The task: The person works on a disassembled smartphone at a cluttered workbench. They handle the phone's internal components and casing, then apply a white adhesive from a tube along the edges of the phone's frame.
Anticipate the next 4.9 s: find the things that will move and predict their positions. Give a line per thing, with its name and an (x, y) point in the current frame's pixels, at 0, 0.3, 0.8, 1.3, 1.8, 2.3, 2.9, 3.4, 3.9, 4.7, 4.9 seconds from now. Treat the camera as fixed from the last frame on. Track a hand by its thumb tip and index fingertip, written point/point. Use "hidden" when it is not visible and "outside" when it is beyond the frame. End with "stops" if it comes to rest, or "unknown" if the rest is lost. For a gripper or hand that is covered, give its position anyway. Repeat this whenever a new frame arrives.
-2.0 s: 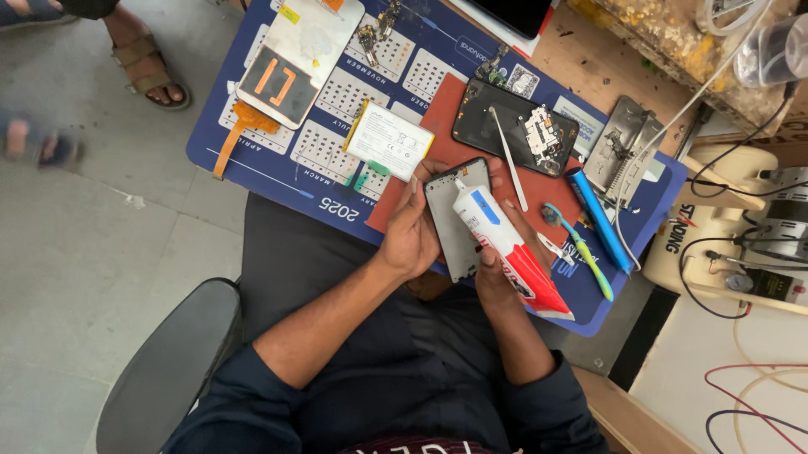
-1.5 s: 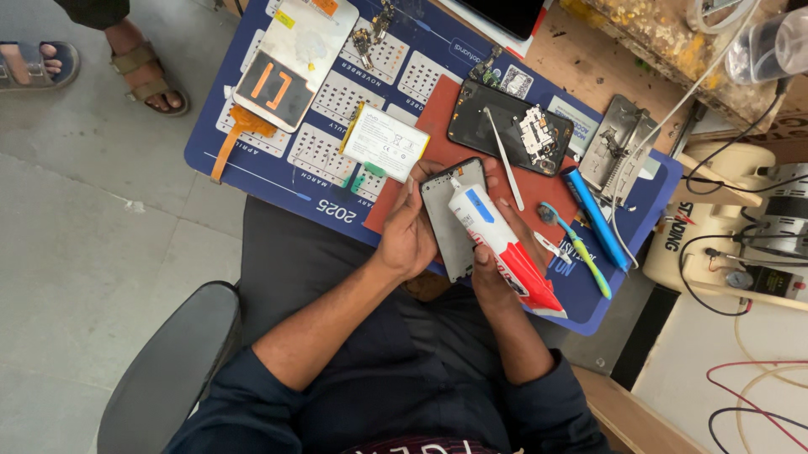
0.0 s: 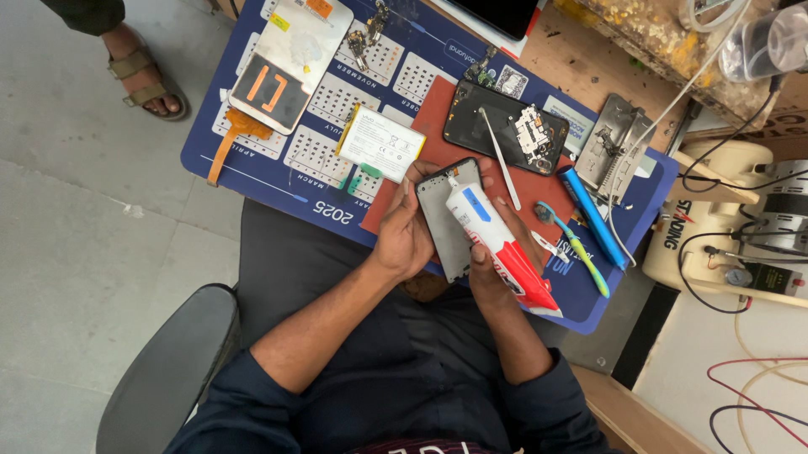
red and white adhesive tube: (500, 248) (501, 248) (503, 247) (506, 246) (506, 248) (507, 246) (507, 263) (493, 255) stops
right hand: (473, 247)/(498, 200) (472, 248)/(499, 199) (477, 248)/(502, 196) (481, 241)/(506, 197) (482, 242)/(507, 197) (484, 240)/(509, 196) (484, 267)/(510, 210) (467, 252)/(494, 204) (462, 255)/(490, 206) stops

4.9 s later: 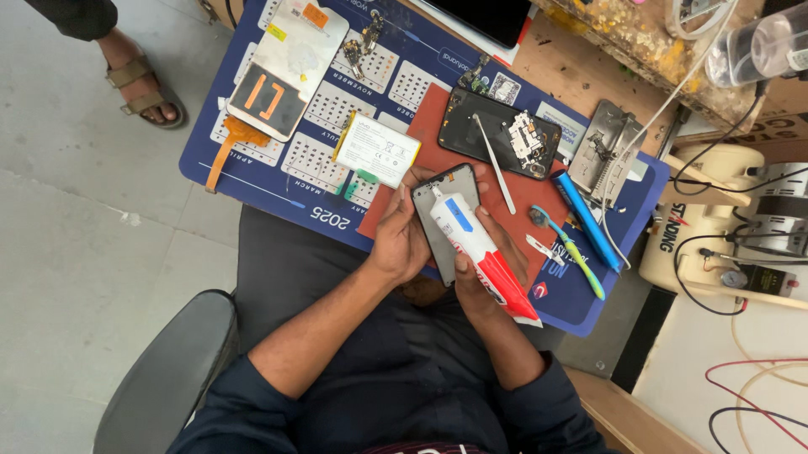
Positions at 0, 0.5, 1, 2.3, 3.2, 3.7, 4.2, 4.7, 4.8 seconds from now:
red and white adhesive tube: (484, 259) (481, 259) (480, 260) (475, 261) (474, 261) (475, 260) (492, 247) stops
right hand: (454, 256)/(484, 210) (453, 257)/(482, 209) (451, 259)/(480, 210) (447, 262)/(472, 212) (446, 265)/(469, 213) (447, 267)/(467, 212) (466, 250)/(471, 204) stops

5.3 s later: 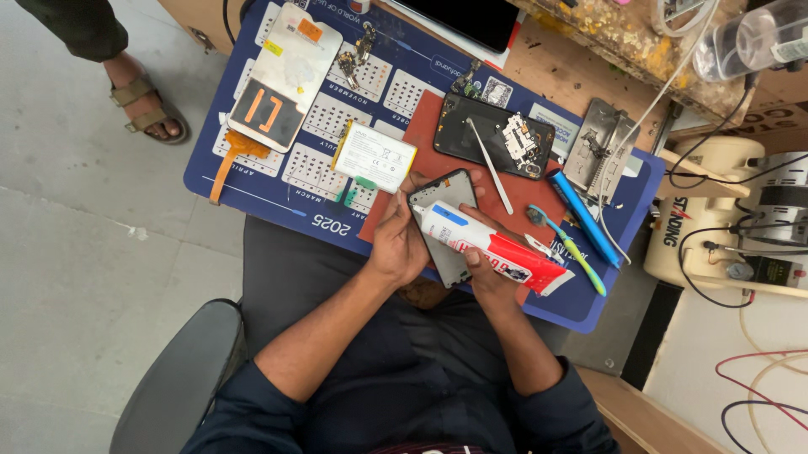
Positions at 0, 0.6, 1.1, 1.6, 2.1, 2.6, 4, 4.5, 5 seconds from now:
red and white adhesive tube: (494, 247) (494, 248) (495, 250) (498, 254) (499, 257) (499, 261) (504, 274) (506, 277) (508, 284)
right hand: (465, 249)/(468, 207) (467, 252)/(468, 212) (468, 255)/(471, 213) (470, 257)/(473, 216) (472, 262)/(472, 220) (473, 266)/(470, 224) (478, 272)/(475, 238) (478, 276)/(478, 243) (481, 280)/(480, 249)

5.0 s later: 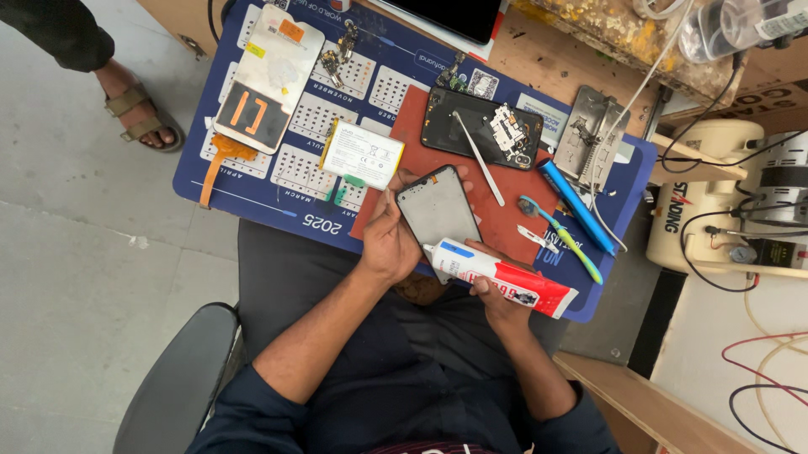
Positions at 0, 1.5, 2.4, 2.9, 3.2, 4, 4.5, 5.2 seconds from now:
red and white adhesive tube: (502, 277) (508, 286) (512, 294) (514, 297) (515, 302) (517, 310) stops
left hand: (386, 187)/(418, 182) (389, 189)/(428, 176) stops
right hand: (475, 275)/(473, 244) (480, 284)/(480, 255) (483, 290)/(483, 262) (486, 295)/(484, 268) (486, 299)/(485, 272) (488, 308)/(487, 282) (492, 309)/(489, 284) (495, 308)/(493, 285)

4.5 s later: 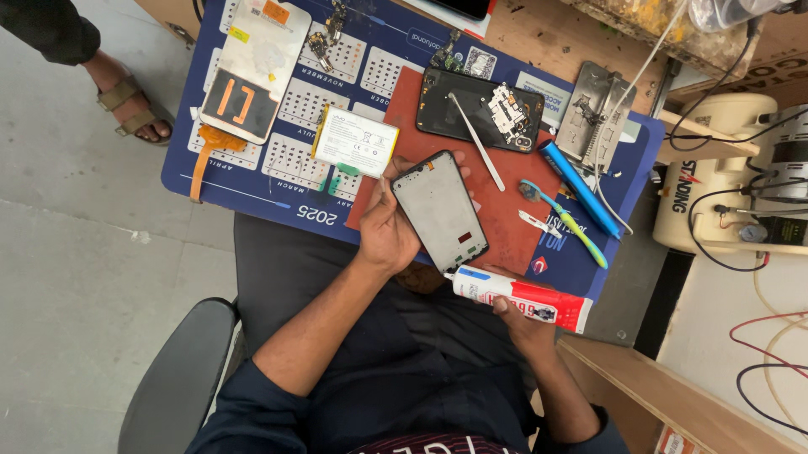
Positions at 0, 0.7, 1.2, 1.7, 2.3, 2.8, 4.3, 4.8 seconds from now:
black phone frame with gray inner plate: (441, 212) (440, 212) (440, 210) (438, 210) (439, 209) (439, 209) (450, 217) (454, 308)
red and white adhesive tube: (520, 298) (523, 298) (527, 298) (522, 297) (528, 297) (527, 297) (608, 266) (651, 269)
left hand: (381, 178)/(427, 162) (381, 178)/(424, 163) (383, 173)/(419, 169) (381, 174)/(421, 167) (383, 174)/(417, 168) (383, 174)/(418, 168) (396, 177)/(432, 173) (477, 233)/(502, 262)
right hand: (493, 296)/(490, 271) (496, 295)/(494, 272) (498, 295)/(495, 271) (495, 295)/(491, 272) (501, 295)/(498, 271) (499, 295)/(495, 271) (620, 297)/(582, 239) (671, 295)/(645, 255)

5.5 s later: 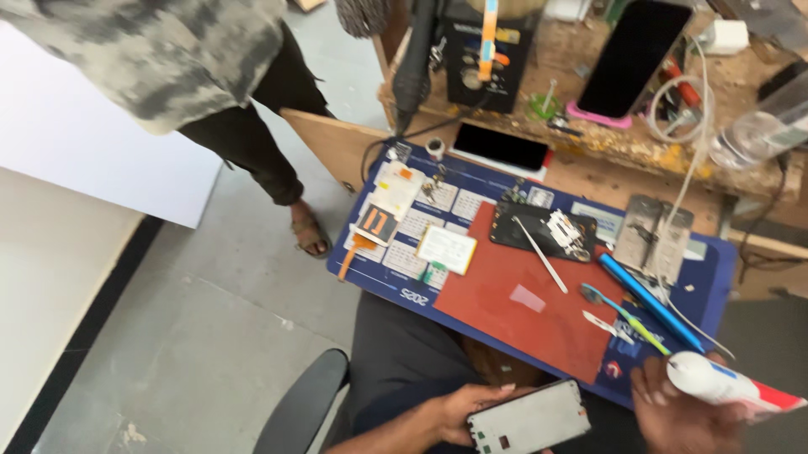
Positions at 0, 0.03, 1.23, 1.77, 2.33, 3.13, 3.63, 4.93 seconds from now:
black phone frame with gray inner plate: (529, 420) (527, 419) (543, 364) (552, 376) (552, 389) stops
red and white adhesive tube: (730, 387) (726, 386) (593, 431) (573, 427) (567, 434) (568, 438) (566, 443) outside
left hand: (511, 386)/(545, 402) (509, 384)/(542, 397) (533, 332)/(555, 363) (538, 339)/(561, 368) (536, 352)/(558, 375) stops
right hand: (752, 414)/(706, 374) (748, 412)/(704, 373) (576, 434)/(573, 383) (547, 422)/(553, 376) (537, 426)/(544, 386) (538, 430)/(543, 391) (535, 436)/(542, 394) (535, 446)/(543, 409)

